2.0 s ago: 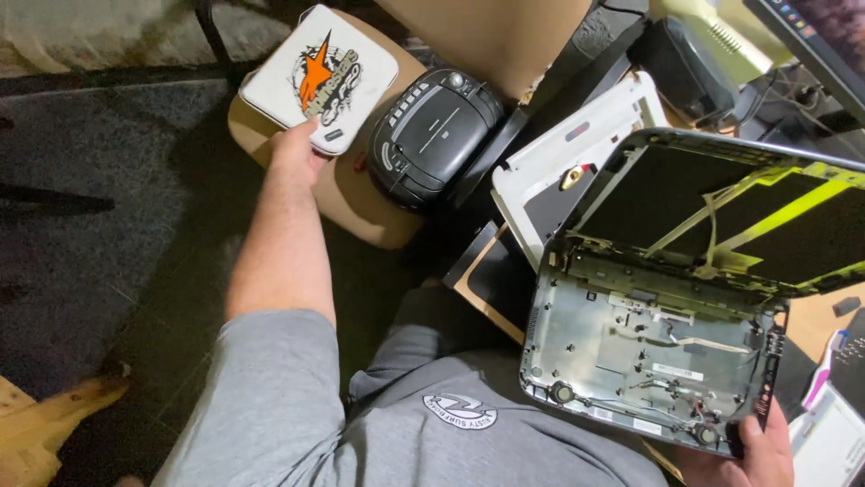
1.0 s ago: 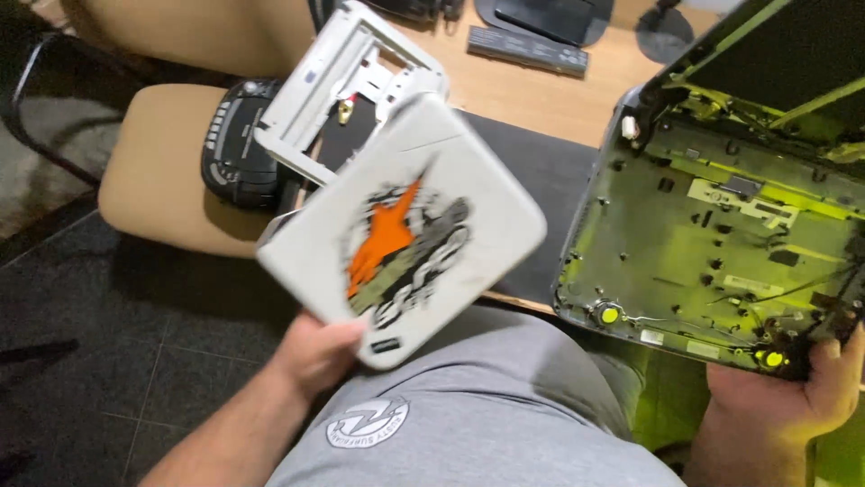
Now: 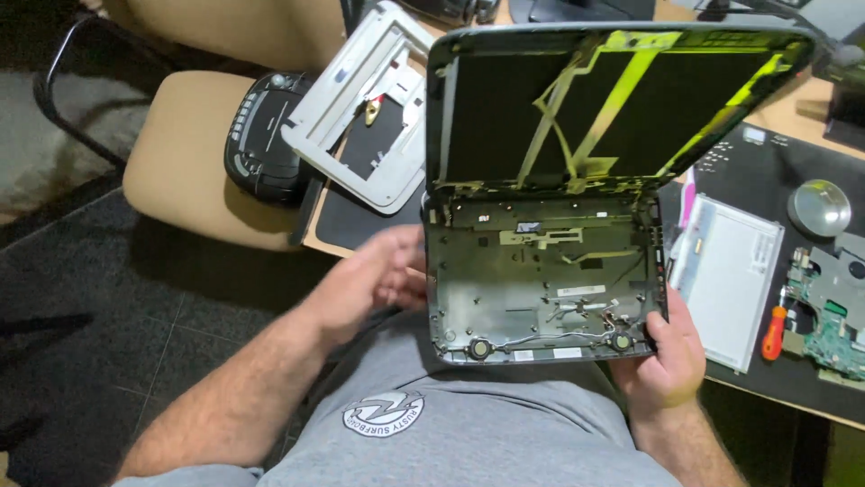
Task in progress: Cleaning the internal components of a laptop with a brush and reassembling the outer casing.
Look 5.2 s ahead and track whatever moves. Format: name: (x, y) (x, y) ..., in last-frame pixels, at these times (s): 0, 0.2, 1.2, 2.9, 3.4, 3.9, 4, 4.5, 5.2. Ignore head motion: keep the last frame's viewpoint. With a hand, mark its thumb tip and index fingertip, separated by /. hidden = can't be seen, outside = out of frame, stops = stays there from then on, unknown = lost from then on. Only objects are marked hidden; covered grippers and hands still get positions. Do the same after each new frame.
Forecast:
white laptop with orange star sticker: (509, 212) (530, 203) stops
dark gray laptop shell: (554, 200) (485, 215) (491, 290) (109, 164) (161, 137) (180, 136) (184, 137) (320, 167) (320, 167)
left hand: (408, 239)/(439, 234) (389, 229)/(389, 168) (377, 321)/(414, 265) (85, 213)/(112, 195) (136, 165)/(161, 170) (142, 183)/(149, 200) (147, 188)/(144, 192) (390, 243)/(393, 240) (444, 235)/(442, 241)
right hand: (653, 317)/(637, 279) (612, 300)/(595, 262) (593, 296)/(585, 256) (673, 391)/(643, 343) unknown

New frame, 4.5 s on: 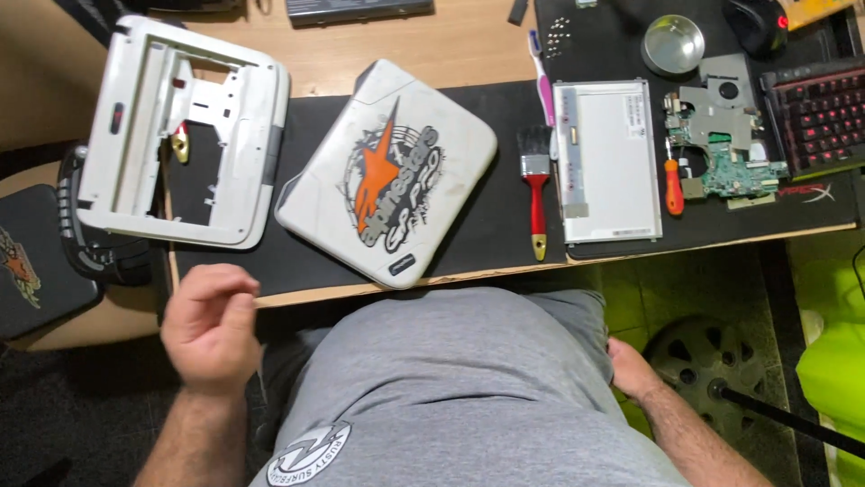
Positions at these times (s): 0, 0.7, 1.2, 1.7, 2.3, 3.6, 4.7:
red-handled paintbrush: (537, 189) (537, 189) (537, 189) (537, 189) (541, 179) (646, 151) (646, 151)
pink and white toothbrush: (542, 81) (542, 81) (542, 81) (542, 81) (542, 81) (542, 85) (634, 145)
left hand: (244, 288)/(245, 284) (312, 248)/(312, 255) (320, 259)/(319, 259) (325, 259)/(314, 248) (334, 262)/(295, 226) (340, 262)/(294, 222) (349, 268)/(305, 220)
right hand: (587, 362)/(579, 350) (596, 280)/(598, 271) (571, 224)/(596, 182) (530, 232)/(535, 198) (549, 216)/(532, 208) (536, 145)/(536, 113) (604, 198)/(608, 188)

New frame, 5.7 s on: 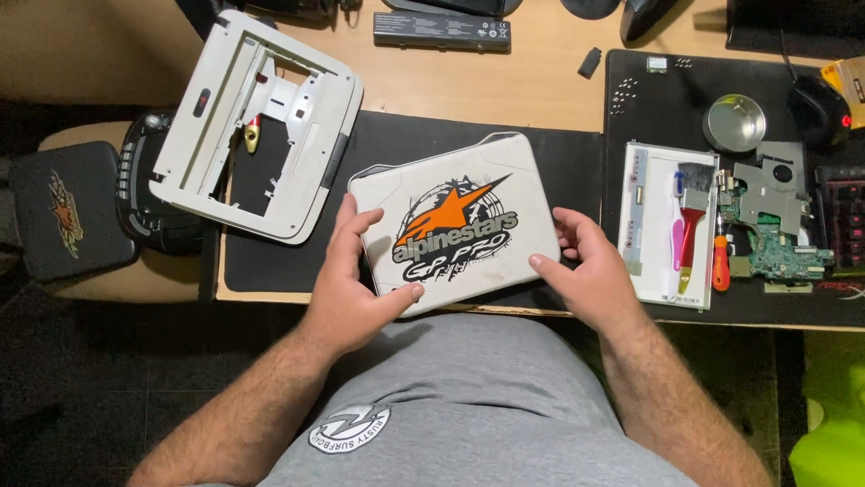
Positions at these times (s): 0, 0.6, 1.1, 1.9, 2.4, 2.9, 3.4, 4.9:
white laptop with orange star sticker: (454, 223) (482, 210) (416, 238) (475, 219) stops
white laptop casing frame: (257, 127) (257, 127) (257, 127) (257, 127) (257, 127) (266, 135) (260, 132) (40, 211)
white laptop battery with black label: hidden hidden (418, 177) (481, 166) stops
left hand: (421, 295)/(380, 213) (400, 270)/(463, 202) (356, 253)/(359, 218) (403, 271)/(385, 211) (266, 249)/(261, 198) (199, 180)/(185, 157) (201, 172)/(205, 162) (8, 241)/(11, 228)
right hand: (537, 265)/(561, 217) (503, 350)/(524, 289) (497, 331)/(502, 257) (527, 321)/(539, 261) (526, 321)/(530, 271) (524, 324)/(529, 273) (525, 323)/(528, 275) (567, 310)/(575, 266)

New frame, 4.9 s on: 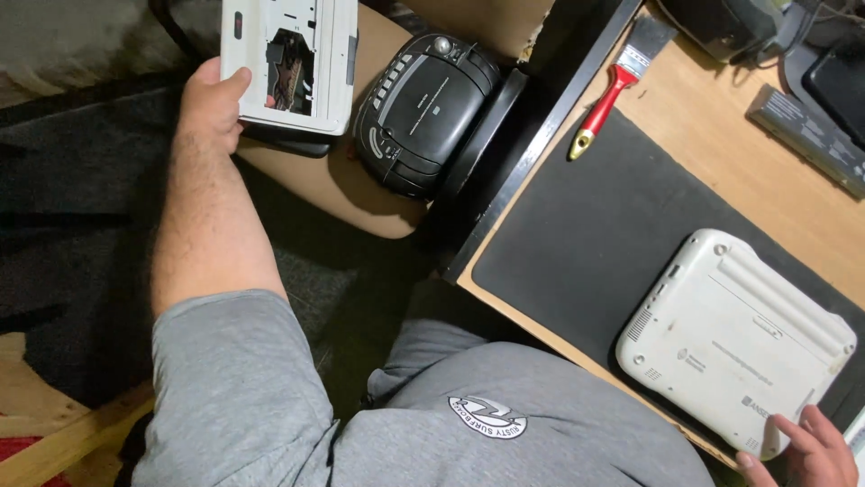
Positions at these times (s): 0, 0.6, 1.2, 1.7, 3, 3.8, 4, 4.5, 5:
white laptop with orange star sticker: (737, 342) (737, 342) (737, 342) (737, 342) (737, 342) (737, 342) (737, 342) (743, 332) (752, 303)
white laptop casing frame: (288, 57) (299, 71) (318, 79) (320, 77) (385, 81) stops
orange-handled screwdriver: outside outside outside outside outside outside outside (819, 460) (821, 425)
white laptop battery with black label: (781, 294) (781, 294) (781, 294) (781, 294) (781, 294) (781, 294) (781, 294) (789, 285) (793, 252)
left hand: (248, 72)/(251, 56) (248, 83)/(232, 70) (272, 114)/(257, 95) (278, 116)/(253, 99) (657, 342)/(662, 326) (667, 359)/(678, 327) (670, 364)/(685, 309) (723, 313)/(726, 232) (733, 273)/(740, 204)
right hand: (739, 452)/(780, 421) (745, 451)/(784, 417) (747, 450)/(786, 418) (752, 460)/(790, 424) outside outside outside (777, 452)/(808, 413) (772, 423)/(822, 380)

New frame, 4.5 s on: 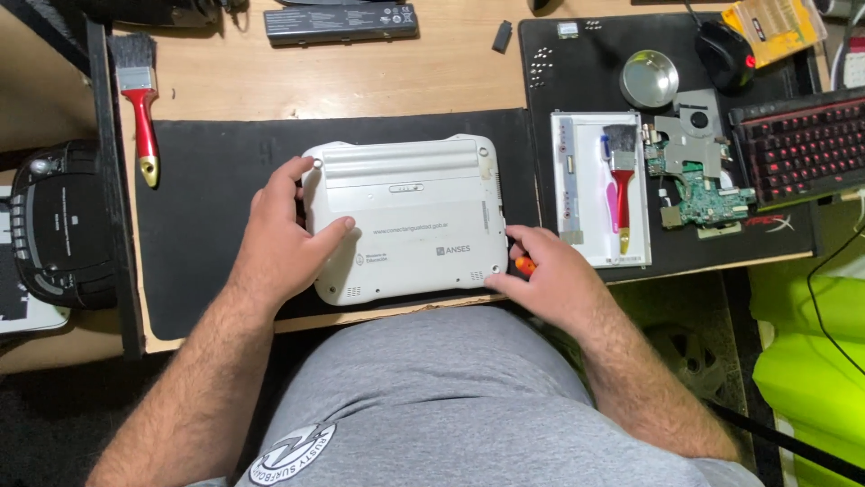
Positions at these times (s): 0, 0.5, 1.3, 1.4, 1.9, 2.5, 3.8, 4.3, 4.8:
white laptop with orange star sticker: (404, 219) (391, 195) stops
orange-handled screwdriver: (524, 265) (500, 239) (441, 174) (433, 166) (398, 128) (398, 128) (427, 98) (407, 149) (405, 149)
white laptop battery with black label: (400, 162) (383, 137) (383, 135) (380, 137) (381, 137) (383, 137) (384, 108) (352, 18) (347, 13)
left hand: (346, 228)/(305, 168) (333, 193)/(300, 140) (376, 161)/(359, 121) (375, 159)/(358, 122) (377, 159)/(357, 119) (354, 162)/(364, 132) (353, 133)/(344, 90) (328, 43)/outside (318, 41)/outside
right hand: (491, 285)/(508, 234) (468, 268)/(493, 204) (385, 160)/(395, 123) (387, 157)/(394, 122) (403, 160)/(398, 125) (404, 158)/(393, 122) (400, 117)/(408, 76) (381, 149)/(383, 143) (380, 149)/(380, 138)

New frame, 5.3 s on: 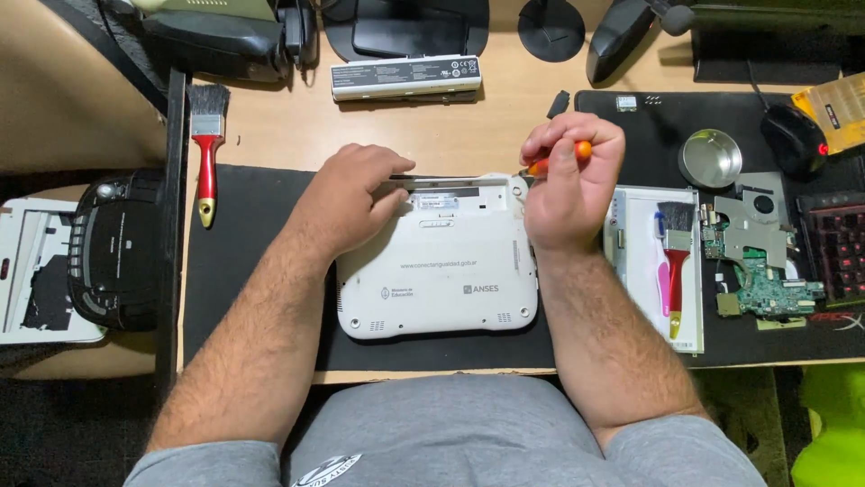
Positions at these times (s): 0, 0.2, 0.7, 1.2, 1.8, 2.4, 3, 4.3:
white laptop with orange star sticker: (437, 257) (436, 258) (432, 280) stops
orange-handled screwdriver: (560, 158) (551, 137) (695, 163) (700, 176) (559, 161) (378, 142) (530, 178) (636, 345)
round metal tin: (710, 160) (710, 160) (710, 160) (707, 154) (403, 157) (294, 154) (302, 143) (302, 143)
left hand: (407, 193)/(415, 171) (403, 197)/(411, 184) (405, 207)/(414, 200) (407, 217)/(413, 198) (247, 129)/(267, 132) (285, 147)/(300, 148) (397, 202)/(403, 196) (399, 198)/(411, 197)
right hand: (561, 139)/(564, 141) (533, 130)/(535, 125) (670, 165)/(673, 153) (688, 180)/(699, 196) (429, 191)/(435, 197) (369, 159)/(353, 135) (520, 181)/(553, 149) (601, 353)/(622, 320)

